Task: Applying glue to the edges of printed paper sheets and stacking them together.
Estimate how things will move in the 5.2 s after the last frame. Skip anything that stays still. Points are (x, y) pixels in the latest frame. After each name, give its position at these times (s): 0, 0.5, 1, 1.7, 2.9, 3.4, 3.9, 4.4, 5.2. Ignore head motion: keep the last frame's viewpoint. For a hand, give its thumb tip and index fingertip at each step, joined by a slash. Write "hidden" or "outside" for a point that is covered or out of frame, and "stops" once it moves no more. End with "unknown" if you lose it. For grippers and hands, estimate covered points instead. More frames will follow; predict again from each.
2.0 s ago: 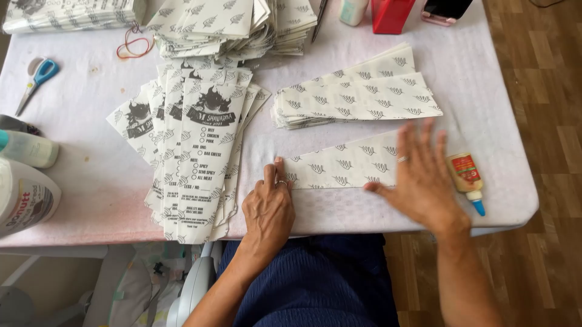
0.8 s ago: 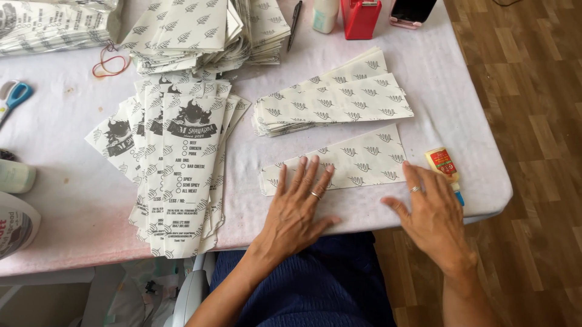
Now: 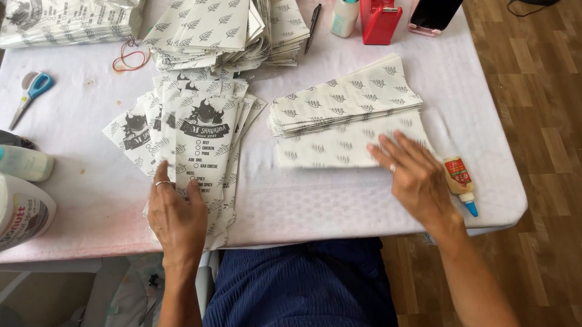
glue bottle with blue tip: (459, 180) (459, 180) (492, 182) (466, 182) (315, 188) (458, 178) stops
printed paper sleeve: (355, 145) (348, 97) stops
printed paper sleeve: (200, 163) (354, 174) (361, 169) (363, 167) (359, 156) (356, 170) (345, 169) stops
left hand: (190, 183)/(162, 162) (320, 195)/(323, 178) (315, 187)/(315, 181) (307, 168)/(301, 170) (304, 162)/(302, 164) (314, 196)/(316, 188) (300, 191)/(308, 184) (305, 189)/(309, 191) (303, 194)/(321, 189)
right hand: (398, 158)/(371, 150) (458, 182)/(477, 161) (493, 187)/(507, 180) (460, 179)/(477, 179) (307, 192)/(316, 183) (457, 171)/(464, 148) (394, 190)/(391, 188) (395, 188)/(391, 192) (395, 192)/(375, 192)

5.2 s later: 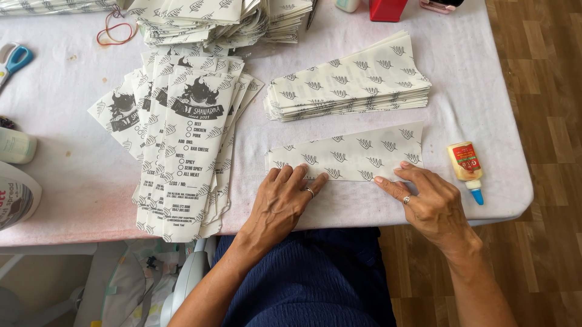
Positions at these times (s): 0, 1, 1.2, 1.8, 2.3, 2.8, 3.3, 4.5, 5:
glue bottle with blue tip: (467, 166) (467, 166) (467, 166) (467, 166) (467, 166) (467, 166) hidden (459, 156) (516, 156)
printed paper sleeve: (349, 157) (347, 157) (346, 156) (346, 155) (345, 157) (350, 156) (348, 170) (352, 80) (352, 80)
printed paper sleeve: (192, 150) (192, 150) (192, 150) (192, 150) (192, 150) (192, 150) (192, 150) (359, 148) (368, 145)
left hand: (303, 183)/(321, 177) (324, 201)/(312, 176) (325, 187)/(308, 174) (288, 168)/(273, 152) (283, 175)/(267, 147) (282, 175)/(265, 149) (353, 234)/(349, 173) (315, 176)/(319, 157) (310, 162)/(307, 166)
right hand: (400, 182)/(378, 182) (367, 175)/(380, 128) (368, 181)/(381, 129) (367, 179)/(383, 127) (350, 191)/(369, 125) (344, 235)/(374, 167) (415, 171)/(435, 143) (465, 158)/(465, 144) (504, 162)/(518, 143)

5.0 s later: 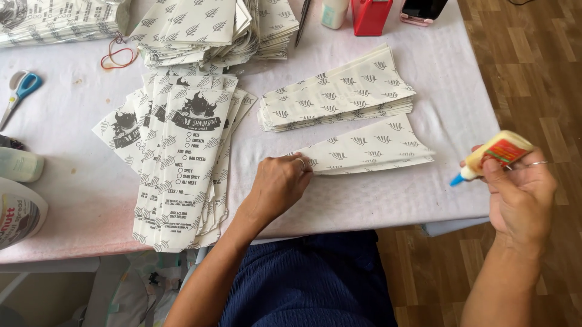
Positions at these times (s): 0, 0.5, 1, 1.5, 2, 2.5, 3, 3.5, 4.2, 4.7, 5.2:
glue bottle with blue tip: (497, 154) (408, 162) (456, 163) (426, 165) (314, 171) (448, 164) (454, 167) stops
printed paper sleeve: (359, 151) (359, 148) (359, 147) (359, 148) (354, 144) (352, 155) (345, 152) stops
left hand: (305, 170)/(302, 173) (305, 165)/(305, 165) (304, 157)/(300, 161) (304, 155)/(298, 162) (298, 149)/(299, 150) (308, 181)/(310, 180) (304, 174)/(309, 172) (306, 174)/(307, 176) (305, 178)/(314, 175) (325, 192)/(324, 177) (344, 155)/(344, 141)
right hand: (488, 161)/(499, 143) (404, 166)/(419, 154) (455, 161)/(471, 157) (424, 165)/(439, 162) (313, 171)/(326, 168) (452, 152)/(467, 132) (392, 173)/(388, 169) (393, 166)/(390, 169) (393, 170)/(373, 170) (361, 166)/(358, 151) (362, 169)/(370, 124)

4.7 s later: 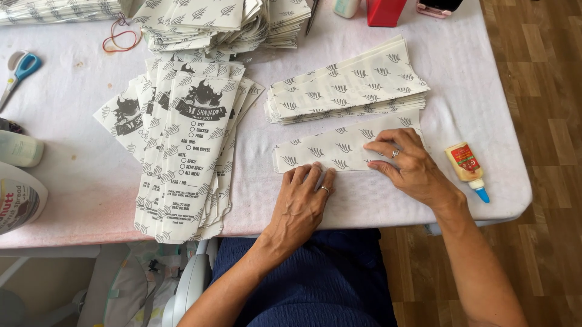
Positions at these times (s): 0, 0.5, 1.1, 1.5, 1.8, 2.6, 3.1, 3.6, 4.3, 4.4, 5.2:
glue bottle with blue tip: (466, 166) (466, 166) (466, 166) (466, 166) (466, 166) (466, 166) (466, 166) (466, 166) (489, 161) (501, 158) (455, 170)
printed paper sleeve: (351, 147) (353, 147) (345, 149) (342, 157) (345, 163) (346, 161) (359, 79) (348, 92) stops
printed paper sleeve: (192, 151) (192, 151) (192, 151) (192, 151) (192, 151) (192, 151) (265, 161) (353, 154) (354, 149) (355, 148) (361, 156)
left hand: (332, 188)/(332, 172) (352, 150)/(353, 136) (276, 175)/(268, 150) (315, 169)/(321, 136) (329, 175)/(323, 143) (350, 209)/(348, 162) (245, 177)/(228, 147) (251, 156)/(245, 141) (309, 167)/(305, 176) (309, 169)/(304, 173) (311, 159)/(304, 162)
right hand: (369, 163)/(367, 147) (370, 166)/(381, 120) (370, 166)/(380, 118) (354, 191)/(366, 130) (332, 211)/(343, 145) (384, 221)/(418, 160) (383, 108)/(377, 80) (383, 169)/(359, 150) (486, 162)/(492, 152) (502, 164)/(511, 156) (450, 166)/(466, 164)

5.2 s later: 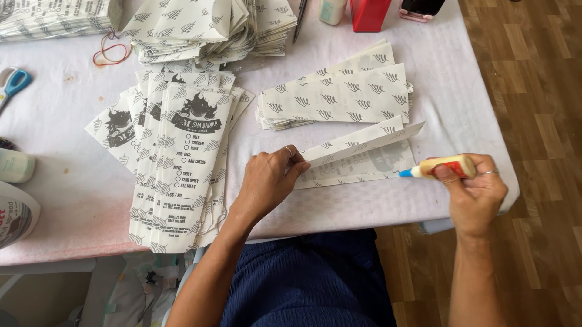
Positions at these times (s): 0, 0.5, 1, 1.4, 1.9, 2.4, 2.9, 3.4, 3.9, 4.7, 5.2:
glue bottle with blue tip: (444, 168) (432, 170) (318, 180) (386, 158) (450, 166) stops
printed paper sleeve: (353, 158) (354, 158) (354, 150) (344, 156) stops
left hand: (304, 163)/(297, 166) (305, 162)/(297, 166) (298, 155)/(295, 158) (303, 179)/(301, 172) (310, 187)/(310, 185) (311, 186)/(312, 185) (289, 189)/(290, 190) (302, 199)/(306, 184) (327, 180)/(319, 179) (278, 198)/(271, 156) (295, 179)/(292, 150)
right hand: (438, 165)/(454, 162) (427, 167)/(443, 166) (319, 182)/(328, 176) (397, 152)/(405, 149) (411, 170)/(410, 164) (389, 174)/(387, 177) (389, 175)/(386, 177) (373, 199)/(366, 178) (350, 179)/(358, 168) (352, 185)/(385, 126) (354, 184)/(385, 125)

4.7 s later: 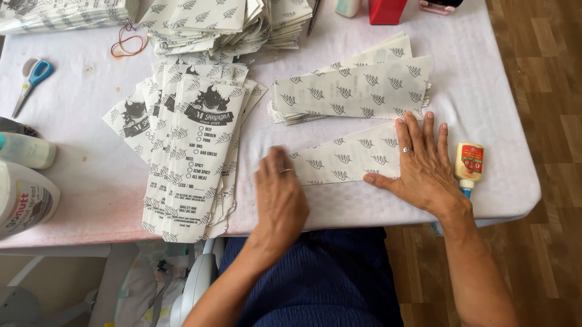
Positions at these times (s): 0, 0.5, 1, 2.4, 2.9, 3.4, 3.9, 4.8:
glue bottle with blue tip: (469, 165) (469, 165) (469, 165) (469, 165) (469, 168) (509, 172) (518, 184) (482, 182)
printed paper sleeve: (355, 157) (355, 157) (354, 159) (351, 80) stops
printed paper sleeve: (197, 153) (197, 153) (197, 153) (350, 171) (359, 167) (361, 167) (367, 164) (367, 167)
left hand: (288, 192)/(282, 150) (306, 174)/(303, 145) (362, 210)/(354, 161) (204, 153)/(205, 140) (326, 192)/(322, 179) (334, 191)/(332, 178) (336, 186)/(327, 185) (328, 167)/(319, 172)
right hand: (364, 181)/(400, 122) (365, 181)/(400, 122) (339, 257)/(359, 169) (417, 188)/(389, 164) (462, 167)/(472, 152) (515, 176)/(527, 171) (526, 190)/(541, 188) (485, 180)/(501, 183)

